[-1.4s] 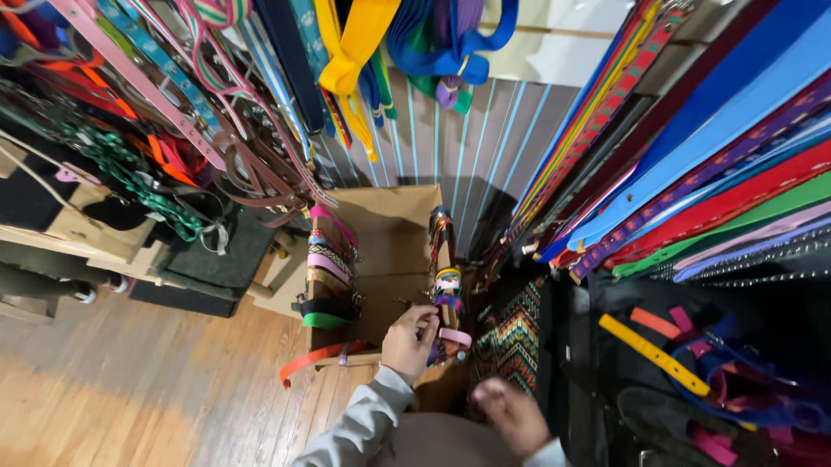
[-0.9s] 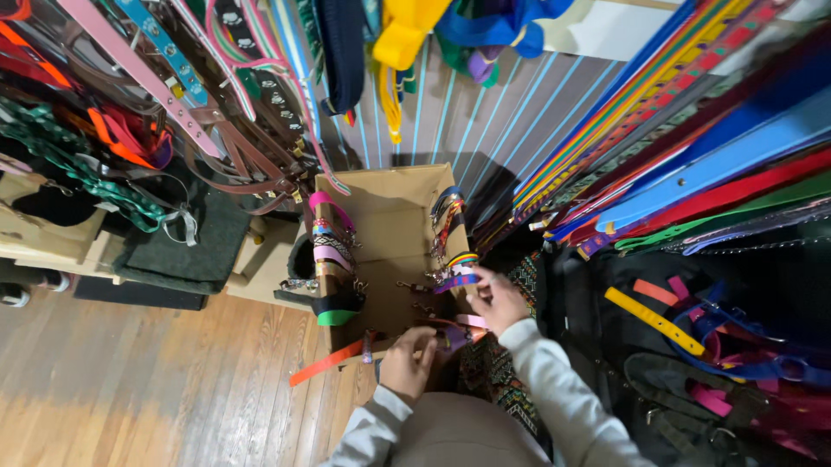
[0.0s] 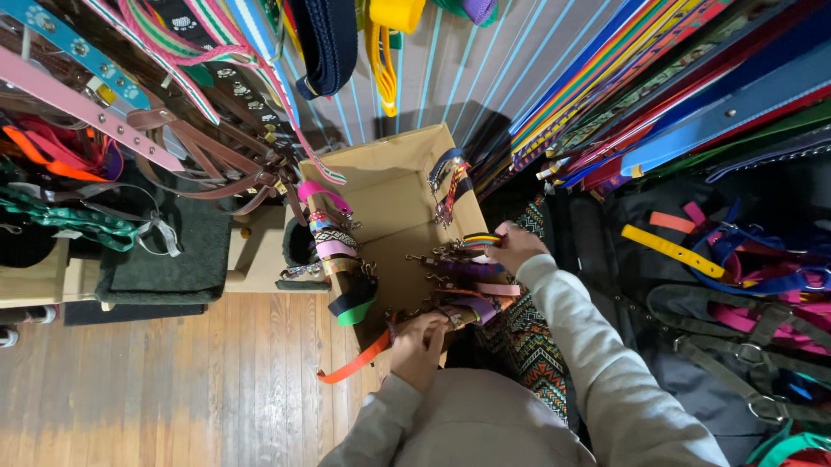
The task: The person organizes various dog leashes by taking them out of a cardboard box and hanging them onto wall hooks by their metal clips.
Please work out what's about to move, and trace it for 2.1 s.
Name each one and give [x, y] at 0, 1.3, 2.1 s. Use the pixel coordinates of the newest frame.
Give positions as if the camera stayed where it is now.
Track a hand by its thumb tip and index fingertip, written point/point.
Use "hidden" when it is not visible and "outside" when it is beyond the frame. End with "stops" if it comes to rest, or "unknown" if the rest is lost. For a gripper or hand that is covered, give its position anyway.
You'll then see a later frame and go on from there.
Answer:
rainbow striped leash: [478, 240] [552, 290] [740, 260]
left hand: [442, 326]/[446, 321] [517, 230]/[533, 242] [817, 108]/[813, 131]
right hand: [487, 251]/[496, 240] [586, 341]/[583, 328] [599, 332]/[584, 308]

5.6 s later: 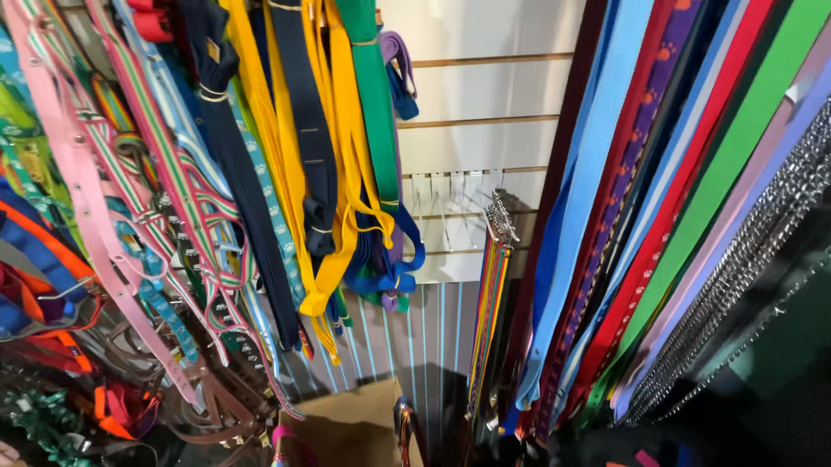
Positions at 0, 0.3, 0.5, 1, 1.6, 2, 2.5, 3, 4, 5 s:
blue and magenta patterned leash: hidden hidden outside outside outside outside outside outside [512, 333] [422, 377]

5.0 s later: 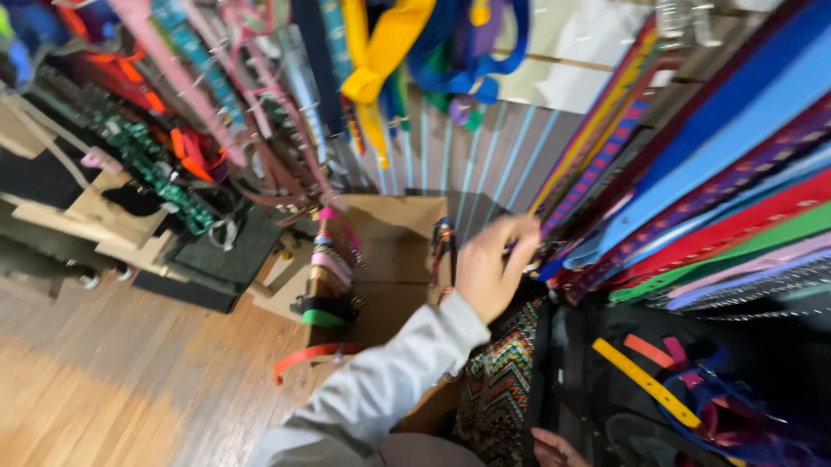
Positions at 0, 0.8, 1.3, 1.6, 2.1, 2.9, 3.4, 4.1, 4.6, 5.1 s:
multicolor blue-green patterned leash: hidden [327, 243] [327, 243] [327, 243] [327, 243] [327, 243] [327, 243] [327, 243] [327, 243] [322, 266]
left hand: [533, 240]/[536, 227] [321, 370]/[324, 367] [350, 402]/[353, 394] [346, 401]/[350, 394] [317, 347]/[321, 339] [328, 286]/[320, 280] [316, 296]/[314, 290] [307, 269]/[310, 254] [313, 263]/[313, 244] [325, 276]/[323, 266]
right hand: [557, 440]/[533, 429] outside/[387, 454] [400, 380]/[420, 343] [394, 386]/[395, 350] [435, 387]/[444, 354] [449, 376]/[440, 356] [418, 334]/[411, 324] [317, 293]/[321, 272] [335, 266]/[338, 252] [326, 268]/[330, 261]

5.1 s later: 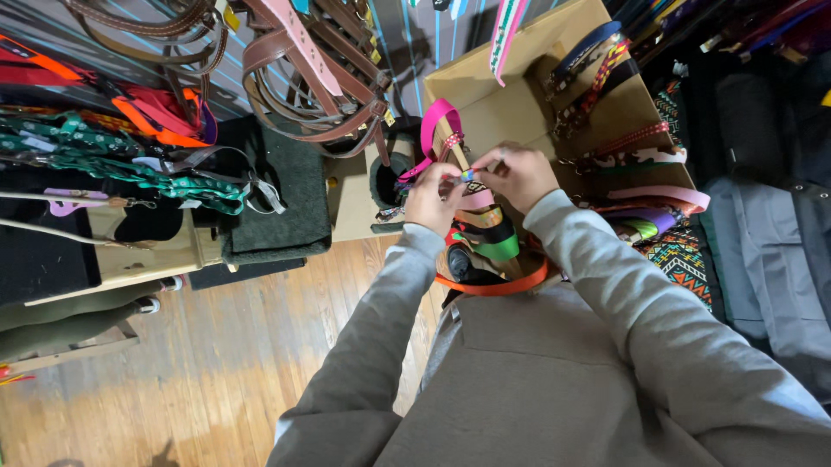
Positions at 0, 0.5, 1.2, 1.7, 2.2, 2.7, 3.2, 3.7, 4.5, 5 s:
salmon patterned leash with leather end: hidden hidden hidden hidden hidden hidden [650, 210] [650, 210] [663, 205] [735, 263]
left hand: [466, 184]/[460, 173] [453, 164]/[445, 162] [466, 175]/[457, 166] [468, 169]/[457, 155] [465, 168]/[462, 150] [517, 222]/[523, 199] [539, 273]/[538, 266] [544, 271]/[544, 270] [595, 264]/[596, 261] [673, 266]/[689, 268]
right hand: [476, 174]/[475, 164] [478, 153]/[477, 144] [480, 164]/[483, 147] [483, 166]/[472, 133] [485, 182]/[485, 161] [642, 166]/[663, 143] [692, 215]/[702, 189] [666, 223]/[684, 214] [663, 219]/[679, 209] [747, 256]/[732, 247]

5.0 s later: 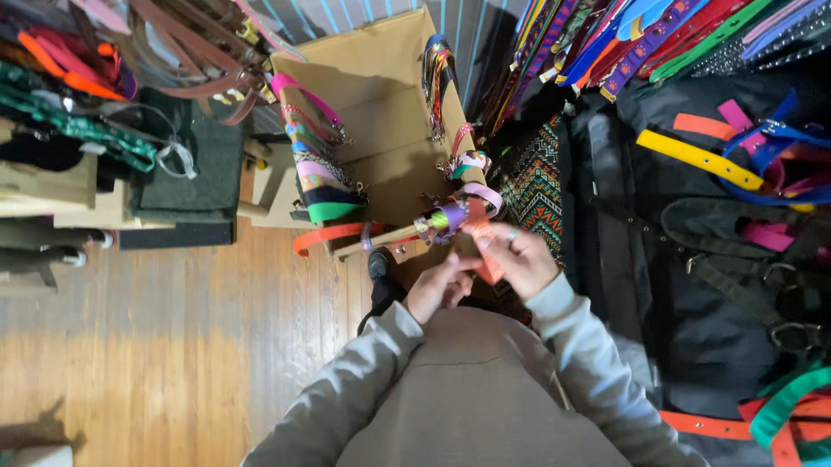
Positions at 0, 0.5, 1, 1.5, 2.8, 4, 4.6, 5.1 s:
salmon patterned leash with leather end: [486, 253] [475, 300] [510, 274] [513, 251] outside outside stops
left hand: [451, 255]/[477, 264] [424, 184]/[449, 184] [501, 171]/[532, 164] [569, 102]/[599, 106] outside [558, 97]/[550, 73] [348, 232]/[334, 217] [325, 247]/[321, 231]
right hand: [480, 242]/[474, 234] [505, 357]/[479, 343] [516, 315]/[500, 297] [512, 285]/[494, 274] [560, 206]/[547, 193] [517, 256]/[507, 247] [483, 304]/[475, 291] [461, 312]/[453, 297]

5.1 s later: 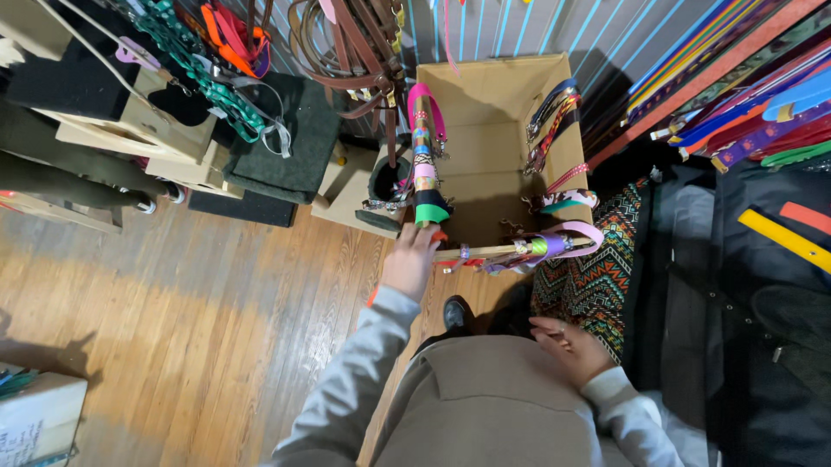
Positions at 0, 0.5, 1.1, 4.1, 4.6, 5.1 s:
bright orange leash with leather end: [434, 239] [517, 268] [591, 268] outside stops
left hand: [436, 244]/[434, 229] [515, 320]/[496, 320] [601, 197]/[646, 208] [776, 96]/[770, 103] [626, 179]/[627, 175] [616, 218]/[613, 193]
right hand: [540, 338]/[531, 321] [542, 265]/[513, 244] [611, 293]/[585, 294] unknown

